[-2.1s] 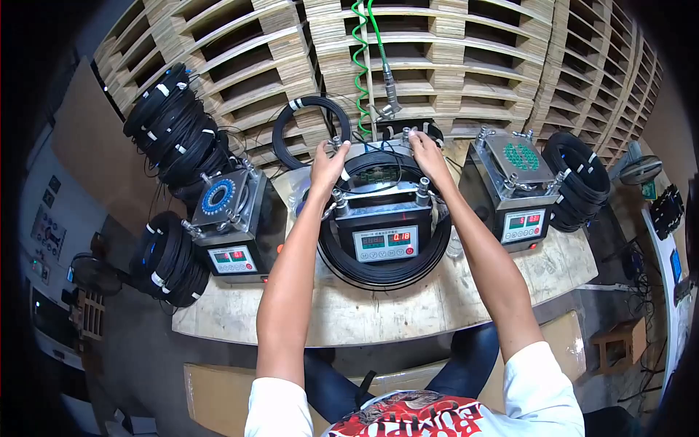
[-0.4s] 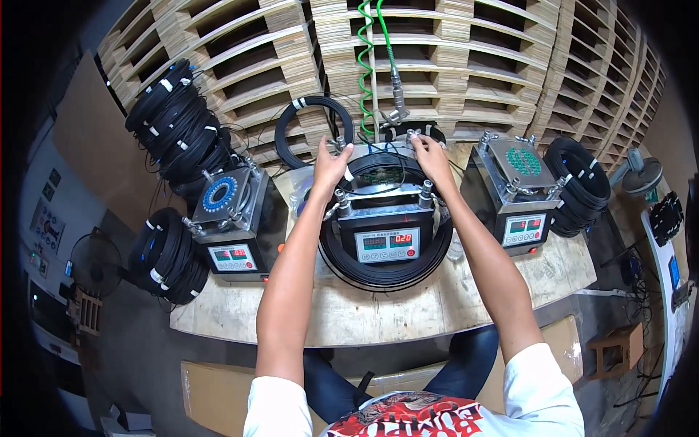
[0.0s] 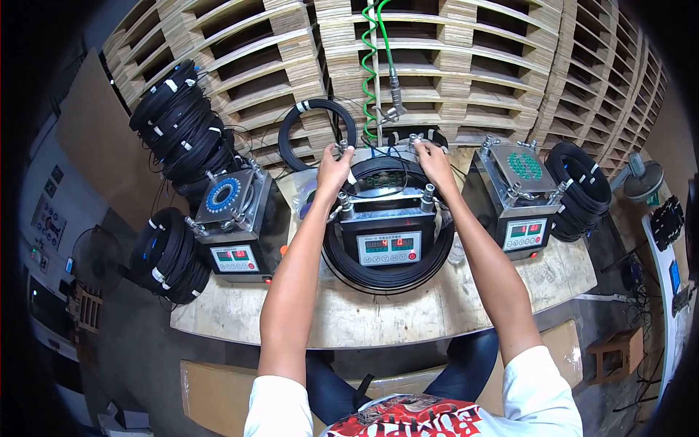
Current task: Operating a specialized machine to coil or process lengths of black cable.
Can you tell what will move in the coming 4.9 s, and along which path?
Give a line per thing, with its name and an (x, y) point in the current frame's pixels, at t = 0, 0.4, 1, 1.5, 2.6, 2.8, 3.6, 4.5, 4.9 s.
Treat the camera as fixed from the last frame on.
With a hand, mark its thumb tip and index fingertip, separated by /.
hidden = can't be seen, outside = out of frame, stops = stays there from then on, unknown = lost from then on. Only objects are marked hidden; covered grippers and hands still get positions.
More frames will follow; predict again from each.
left hand: (356, 147)/(333, 144) (356, 148)/(330, 141) (356, 152)/(335, 143) (354, 155)/(333, 143) (355, 152)/(330, 141) (351, 151)/(328, 141) (352, 148)/(331, 141) (347, 141)/(336, 138) (338, 141)/(334, 135)

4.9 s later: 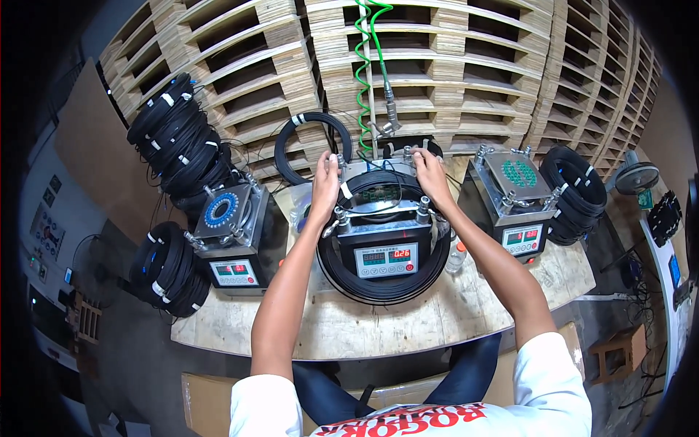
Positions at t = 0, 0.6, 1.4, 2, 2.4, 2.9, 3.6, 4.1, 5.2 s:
left hand: (333, 155)/(330, 150) (347, 169)/(337, 152) (346, 160)/(331, 152) (338, 164)/(331, 154) (337, 172)/(330, 157) (335, 178)/(332, 158) (338, 166)/(333, 158) stops

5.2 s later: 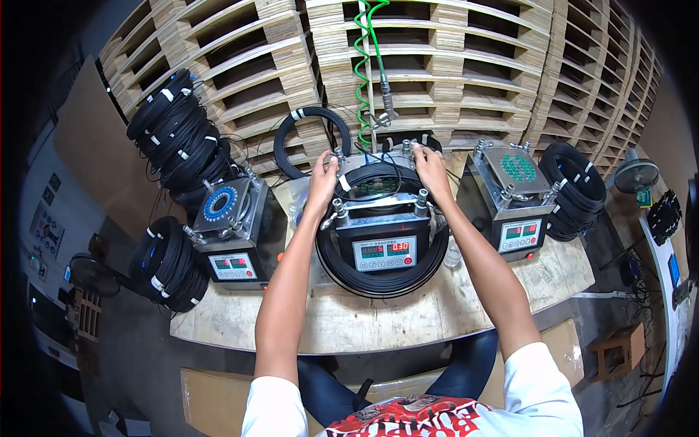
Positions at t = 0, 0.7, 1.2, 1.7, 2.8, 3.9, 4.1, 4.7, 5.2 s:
left hand: (338, 156)/(333, 150) (334, 153)/(346, 164) (330, 157)/(340, 167) (334, 157)/(346, 165) (330, 153)/(333, 156) (335, 140)/(358, 149) (332, 149)/(339, 156) (338, 222)/(331, 217) (337, 217)/(332, 218)
right hand: (418, 144)/(419, 150) (408, 136)/(418, 149) (411, 137)/(406, 136) (413, 135)/(414, 132) (427, 168)/(427, 150) (423, 173)/(422, 154) stops

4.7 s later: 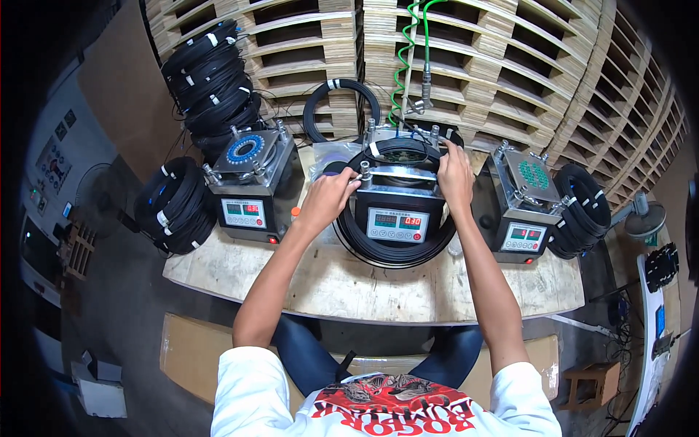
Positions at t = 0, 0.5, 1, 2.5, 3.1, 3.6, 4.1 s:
left hand: (361, 185)/(354, 180) (361, 180)/(356, 180) (370, 187)/(356, 165) (382, 188)/(356, 158) (352, 128)/(354, 129) (390, 140)/(393, 136) (396, 128)/(390, 126)
right hand: (449, 155)/(451, 143) (447, 155)/(450, 143) (456, 184)/(465, 181) (420, 139)/(418, 137) (421, 133)/(428, 129) (427, 136)/(432, 136) (431, 131)/(436, 133)

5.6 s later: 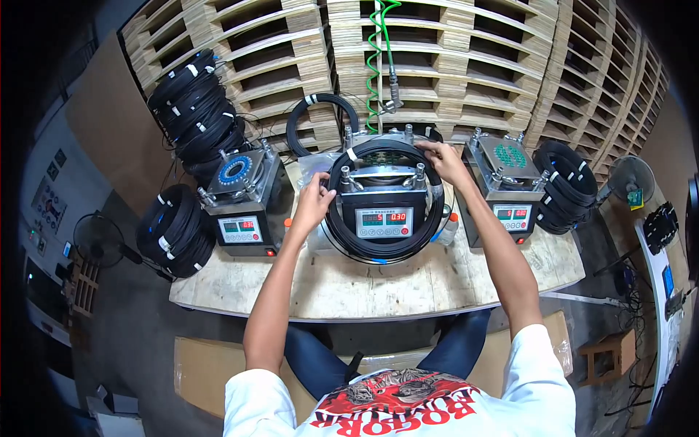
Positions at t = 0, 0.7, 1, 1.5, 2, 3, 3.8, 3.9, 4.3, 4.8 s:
black cable coil with blue connectors: (383, 201) (382, 202) (385, 200) (385, 194) (391, 296) (386, 309) stops
square metal fixture plate with green sockets: (381, 156) (381, 156) (381, 156) (381, 156) (381, 156) (381, 156) (358, 126) (351, 124) (345, 123) (345, 120)
left hand: (335, 187)/(329, 179) (321, 210)/(320, 196) (331, 209)/(326, 197) (338, 202)/(325, 180) (342, 288)/(336, 265) (338, 167)/(339, 169) (350, 147)/(344, 149) (348, 146)/(340, 153) (342, 143)/(333, 143) (345, 157)/(340, 136)
right hand: (428, 151)/(419, 140) (446, 168)/(431, 153) (450, 179)/(438, 159) (437, 182)/(442, 156) (447, 295)/(455, 271) (431, 165)/(429, 171) (359, 104)/(356, 116) (362, 102)/(359, 110) (426, 118)/(424, 121) (401, 103)/(410, 91)

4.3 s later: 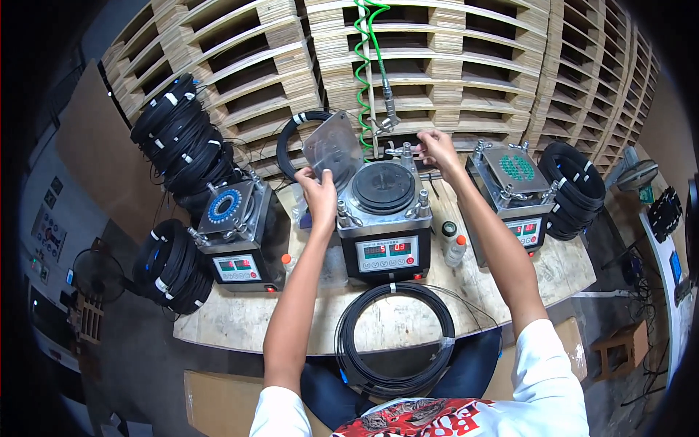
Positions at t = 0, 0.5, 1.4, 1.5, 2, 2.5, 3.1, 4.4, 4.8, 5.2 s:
square metal fixture plate with green sockets: (333, 151) (332, 148) (328, 154) (326, 155) stops
metal spray gun on green hose: (390, 113) (395, 119) (418, 165) (419, 166) (413, 169) (405, 174) (389, 174) (389, 170) (369, 160) (381, 161)
left hand: (332, 169)/(323, 170) (337, 186)/(330, 164) (335, 183)/(326, 162) (334, 183)/(326, 162) (334, 182)/(325, 162) (334, 182)/(324, 161) (334, 183)/(323, 162) (333, 184)/(317, 158) (333, 187)/(313, 159) (334, 187)/(320, 160)
right hand: (422, 132)/(420, 136) (393, 116)/(402, 101) (410, 162)/(408, 154) (412, 162)/(409, 154) (404, 168)/(403, 158) (396, 172)/(395, 162) (380, 171)/(379, 159) (381, 167)/(379, 156) (360, 156)/(359, 146) (373, 156)/(373, 147)

